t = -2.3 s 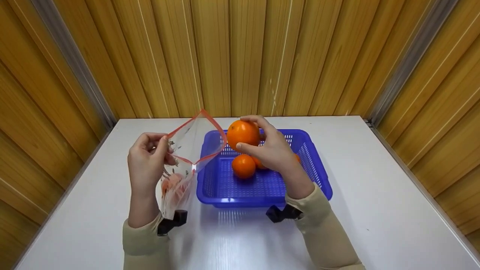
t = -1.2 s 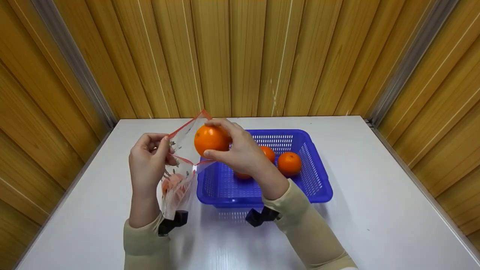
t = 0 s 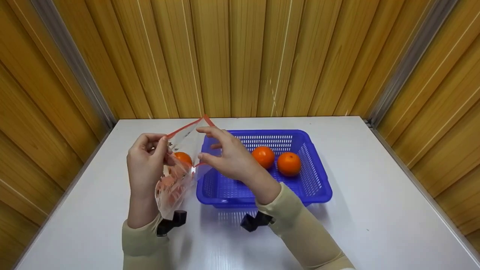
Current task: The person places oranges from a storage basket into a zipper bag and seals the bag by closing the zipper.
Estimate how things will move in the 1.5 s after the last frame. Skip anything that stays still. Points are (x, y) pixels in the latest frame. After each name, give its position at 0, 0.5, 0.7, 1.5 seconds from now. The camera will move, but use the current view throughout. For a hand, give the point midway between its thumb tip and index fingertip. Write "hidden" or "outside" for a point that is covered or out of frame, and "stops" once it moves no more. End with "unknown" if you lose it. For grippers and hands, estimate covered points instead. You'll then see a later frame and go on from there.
orange: (180, 164) (176, 173) stops
right hand: (202, 145) (203, 144) (204, 144) (215, 135)

